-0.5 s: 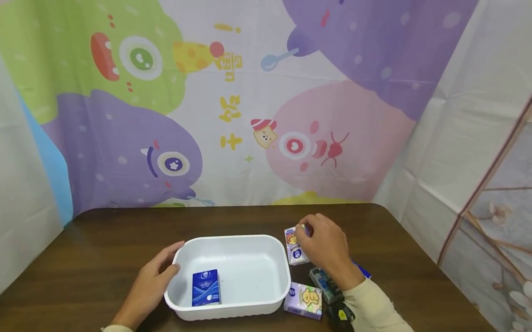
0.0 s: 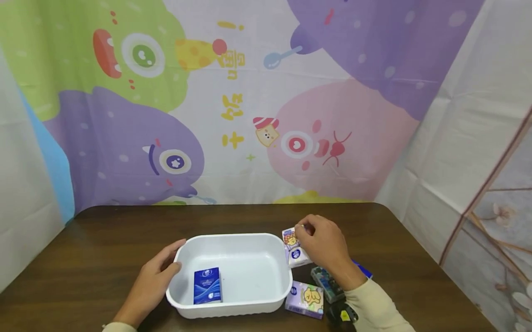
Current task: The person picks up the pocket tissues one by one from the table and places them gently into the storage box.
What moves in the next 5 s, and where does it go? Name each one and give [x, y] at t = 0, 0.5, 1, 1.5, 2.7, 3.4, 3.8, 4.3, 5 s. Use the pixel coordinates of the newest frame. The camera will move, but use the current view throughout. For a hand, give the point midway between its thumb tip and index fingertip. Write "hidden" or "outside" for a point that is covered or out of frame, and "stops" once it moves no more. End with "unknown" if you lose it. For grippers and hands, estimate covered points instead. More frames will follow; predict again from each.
white and lilac tissue pack with curly-haired cartoon character: [295, 247] [287, 251] [276, 256] [265, 255] [252, 254] [242, 256] [231, 264] [223, 267] [213, 277]
right hand: [294, 225] [287, 229] [276, 234] [268, 234] [258, 233] [250, 234] [238, 241] [232, 244] [224, 252]

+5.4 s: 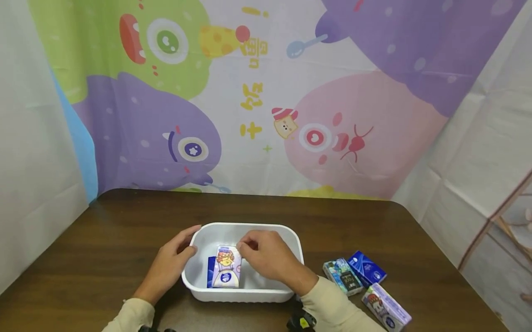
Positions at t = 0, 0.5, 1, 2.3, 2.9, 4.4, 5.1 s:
white and lilac tissue pack with curly-haired cartoon character: [227, 267] [225, 271] [222, 270] [219, 272] stops
right hand: [238, 243] [235, 247] [233, 252] [235, 261] [233, 265] [239, 263] [262, 251]

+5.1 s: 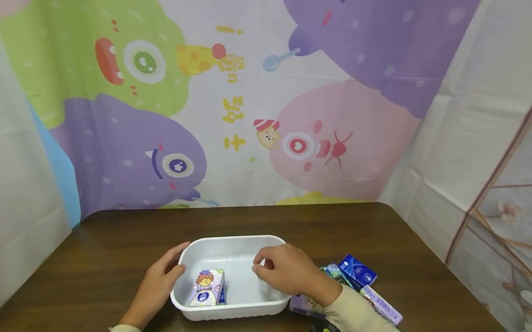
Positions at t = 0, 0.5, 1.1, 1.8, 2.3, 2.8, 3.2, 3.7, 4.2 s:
right hand: [252, 262] [264, 251] [278, 241] [286, 243] [293, 246] [293, 256] [296, 262] [297, 268] [297, 277]

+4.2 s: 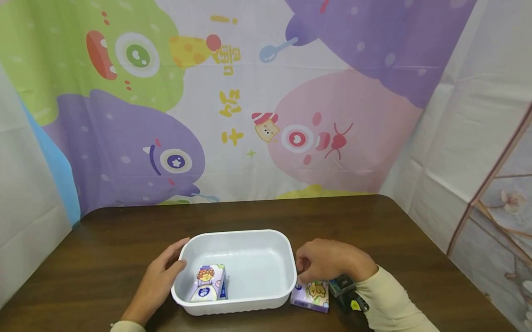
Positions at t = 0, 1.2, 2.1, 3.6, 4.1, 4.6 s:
lilac tissue pack with yellow cartoon dog: [310, 294] [311, 300] [311, 304] [308, 283] [307, 274] [304, 263]
right hand: [297, 272] [294, 282] [297, 280] [293, 257] [293, 248] [295, 238]

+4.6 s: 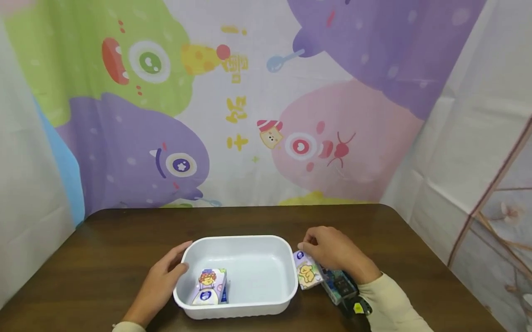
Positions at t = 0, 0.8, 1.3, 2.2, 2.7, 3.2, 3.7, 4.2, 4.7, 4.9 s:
lilac tissue pack with yellow cartoon dog: [306, 269] [309, 256] [306, 255] [289, 253] [283, 257] [279, 259] [277, 261] [274, 261] [269, 266] [265, 266]
right hand: [298, 243] [305, 234] [303, 232] [292, 232] [287, 236] [283, 237] [281, 239] [278, 239] [272, 243] [268, 244]

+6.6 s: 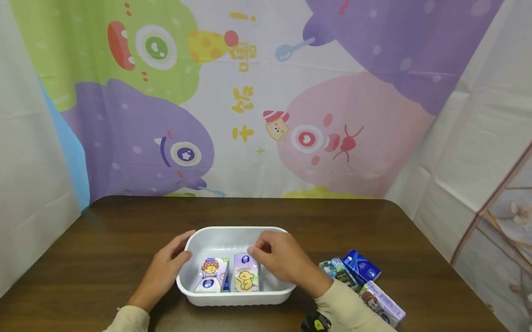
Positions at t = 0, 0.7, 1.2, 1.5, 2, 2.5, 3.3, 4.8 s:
right hand: [252, 249] [251, 253] [251, 254] [250, 254] [250, 256] [251, 253] [259, 242] [293, 240]

